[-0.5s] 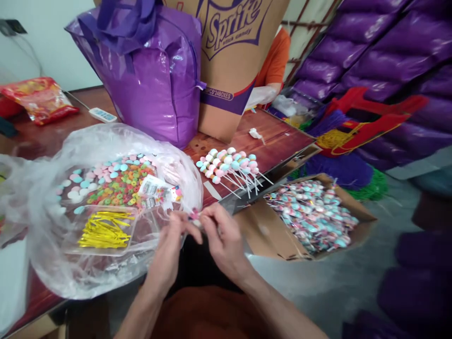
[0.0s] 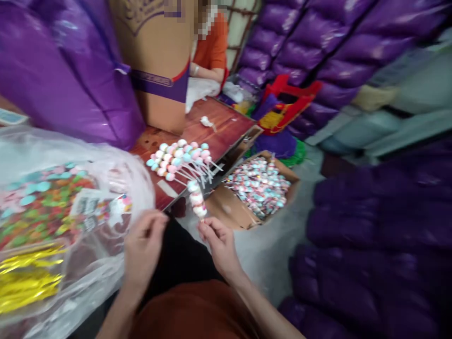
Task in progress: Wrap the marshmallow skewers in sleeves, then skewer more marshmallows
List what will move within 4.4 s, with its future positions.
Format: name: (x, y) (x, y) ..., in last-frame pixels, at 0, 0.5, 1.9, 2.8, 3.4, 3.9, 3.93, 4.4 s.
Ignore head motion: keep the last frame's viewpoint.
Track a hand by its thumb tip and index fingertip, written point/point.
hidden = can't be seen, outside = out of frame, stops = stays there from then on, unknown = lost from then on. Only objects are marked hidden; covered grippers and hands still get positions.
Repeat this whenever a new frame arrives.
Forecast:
clear printed candy sleeve: (99, 207) (103, 202) (130, 169) (141, 160) (144, 165) (139, 167) (139, 167) (108, 180)
pastel marshmallow skewer: (161, 169) (161, 169) (161, 169) (162, 176) (160, 177) (156, 174) (158, 174) (159, 180)
left hand: (165, 216)/(164, 221) (116, 206)/(115, 210) (131, 162)/(132, 173) (152, 161)/(152, 163) (153, 167)/(148, 170) (149, 163)/(148, 164) (146, 162)/(146, 162) (106, 172)/(104, 178)

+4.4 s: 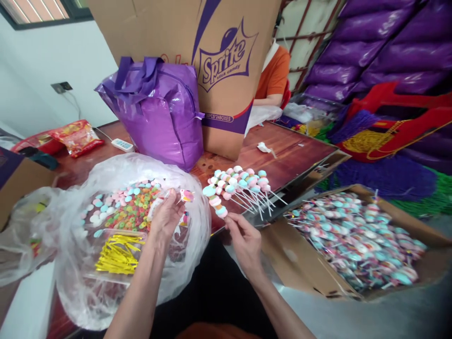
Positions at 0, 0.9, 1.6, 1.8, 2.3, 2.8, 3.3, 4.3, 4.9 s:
clear printed candy sleeve: (177, 195) (179, 206) (182, 226) (181, 230) (180, 230) (181, 228) (178, 221) (176, 221) (176, 224)
pastel marshmallow skewer: (215, 202) (210, 215) (211, 195) (210, 200) (205, 203) (202, 199) (211, 204) (210, 235) (208, 237)
left hand: (178, 188)/(175, 192) (178, 204)/(178, 208) (178, 223)/(177, 226) (169, 224)/(173, 231) (159, 222)/(166, 223) (161, 221)/(175, 221) (167, 219)/(168, 223) (163, 220)/(165, 228) (163, 219)/(164, 227)
right hand: (228, 218)/(223, 218) (229, 231)/(224, 232) (200, 220)/(206, 231) (201, 221)/(208, 237) (199, 220)/(212, 239) (197, 218)/(211, 235) (216, 223)/(215, 235) (232, 250)/(229, 254) (228, 250)/(227, 257)

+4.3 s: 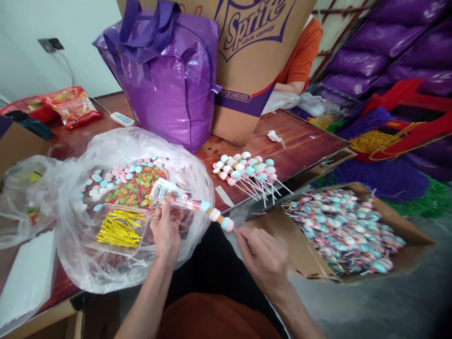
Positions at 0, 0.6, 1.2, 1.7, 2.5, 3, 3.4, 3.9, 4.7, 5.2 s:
clear printed candy sleeve: (181, 201) (180, 203) (184, 205) (188, 204) (179, 203) (175, 203) (176, 202) (167, 200) (94, 227) (63, 242)
pastel marshmallow skewer: (215, 216) (212, 218) (208, 218) (202, 214) (186, 208) (180, 208) (178, 203) (165, 198) (92, 226) (62, 240)
left hand: (168, 198)/(169, 206) (168, 197)/(167, 205) (171, 197)/(172, 203) (181, 199)/(184, 199) (176, 199)/(183, 201) (171, 198)/(179, 202) (183, 204)/(184, 203) (176, 206)/(178, 204) (104, 244)/(115, 233) (76, 256)/(76, 260)
right hand: (237, 231)/(234, 234) (233, 231)/(231, 238) (227, 229)/(226, 236) (221, 225)/(220, 233) (204, 220)/(204, 231) (197, 219)/(196, 229) (194, 215)/(192, 224) (193, 227)/(196, 243) (125, 238)/(133, 255) (130, 220)/(130, 219)

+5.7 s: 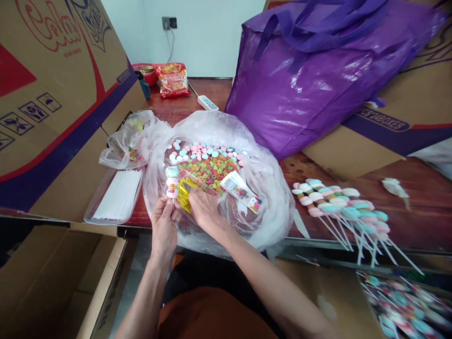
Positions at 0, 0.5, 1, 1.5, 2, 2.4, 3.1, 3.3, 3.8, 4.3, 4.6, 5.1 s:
clear printed candy sleeve: (172, 184) (171, 182) (173, 181) (221, 184) (264, 199) (279, 204) (296, 198) (327, 219) (388, 278) hidden hidden hidden
pastel marshmallow skewer: (172, 183) (171, 181) (173, 180) (221, 183) (264, 198) (279, 204) (296, 198) (327, 219) (388, 278) hidden hidden hidden
gold twist tie: hidden (193, 187) (192, 185) (207, 200) hidden hidden hidden hidden hidden hidden hidden hidden
clear printed candy sleeve: (240, 191) (240, 191) (240, 191) (240, 191) (240, 191) (240, 191) (240, 191) (240, 191) (240, 191) (245, 187) (259, 191) (286, 210)
left hand: (176, 199)/(173, 201) (177, 197)/(172, 199) (176, 196)/(168, 198) (218, 203)/(212, 202) (261, 213)/(250, 215) (271, 219)/(264, 218) (293, 225)/(282, 220) (323, 224)/(320, 231) (387, 302)/(379, 294) (249, 192)/(247, 192) (266, 196)/(264, 196) (291, 210)/(279, 209)
right hand: (197, 196)/(194, 196) (202, 193)/(196, 192) (201, 190)/(196, 194) (215, 202)/(218, 208) (261, 215)/(256, 218) (271, 217)/(266, 221) (295, 228)/(283, 224) (337, 244)/(323, 245) (377, 314)/(351, 310) (423, 302)/(419, 303) (331, 241)/(323, 231) (303, 216)/(300, 226)

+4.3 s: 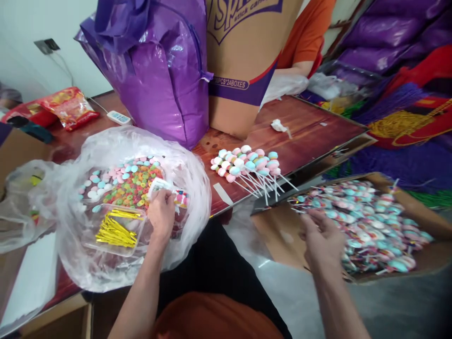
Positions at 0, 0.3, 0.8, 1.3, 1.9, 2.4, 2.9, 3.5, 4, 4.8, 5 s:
clear printed candy sleeve: (168, 192) (167, 195) (177, 207) (184, 206) (177, 197) (177, 196) (176, 201) (181, 204) (180, 207) (165, 203) (159, 203)
pastel marshmallow skewer: hidden hidden hidden hidden (244, 167) (214, 198) (212, 211) (205, 211) (194, 211) (163, 202) (157, 201)
left hand: (172, 195)/(172, 195) (173, 197)/(174, 197) (176, 206)/(180, 205) (174, 199)/(170, 207) (164, 193)/(163, 199) (163, 193)/(163, 199) (159, 195)/(161, 198) (164, 195)/(166, 201) (161, 199)/(165, 203) (169, 203)/(175, 203) (169, 209)/(177, 207)
right hand: (302, 212)/(305, 211) (221, 211)/(217, 204) (185, 207)/(191, 215) (204, 198)/(215, 218) (250, 171)/(246, 175) (245, 209)/(240, 212) (244, 215)/(239, 221) (237, 217)/(233, 223) (221, 221)/(218, 229) (197, 223)/(195, 234) (185, 228)/(188, 241)

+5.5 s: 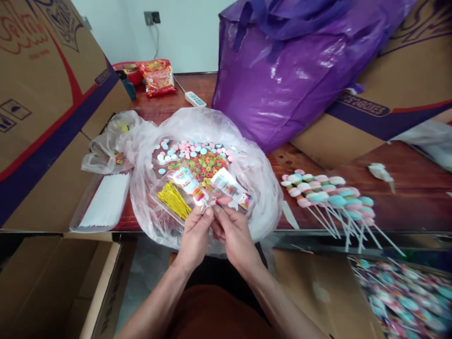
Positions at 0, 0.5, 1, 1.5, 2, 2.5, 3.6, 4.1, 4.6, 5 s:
clear printed candy sleeve: (192, 186) (136, 192) (161, 178) (213, 182) (242, 190) (254, 196) (251, 205) (314, 220) hidden hidden
pastel marshmallow skewer: (191, 185) (136, 191) (161, 177) (213, 181) (242, 189) (254, 196) (250, 204) (314, 218) hidden hidden
gold twist tie: hidden hidden (186, 190) (211, 199) hidden hidden hidden (314, 258) hidden hidden
left hand: (211, 207)/(217, 206) (151, 206)/(148, 213) (166, 196)/(162, 198) (214, 202)/(208, 201) (241, 203)/(228, 209) (247, 209)/(244, 209) (255, 196)/(269, 209) (322, 250)/(306, 241) (269, 200)/(261, 197) (244, 188)/(239, 189)
right hand: (214, 206)/(215, 223) (187, 203)/(183, 201) (197, 196)/(193, 196) (220, 201)/(219, 207) (237, 204)/(236, 210) (248, 211)/(251, 214) (277, 219)/(269, 222) (323, 258)/(298, 256) outside (391, 280)/(381, 275)

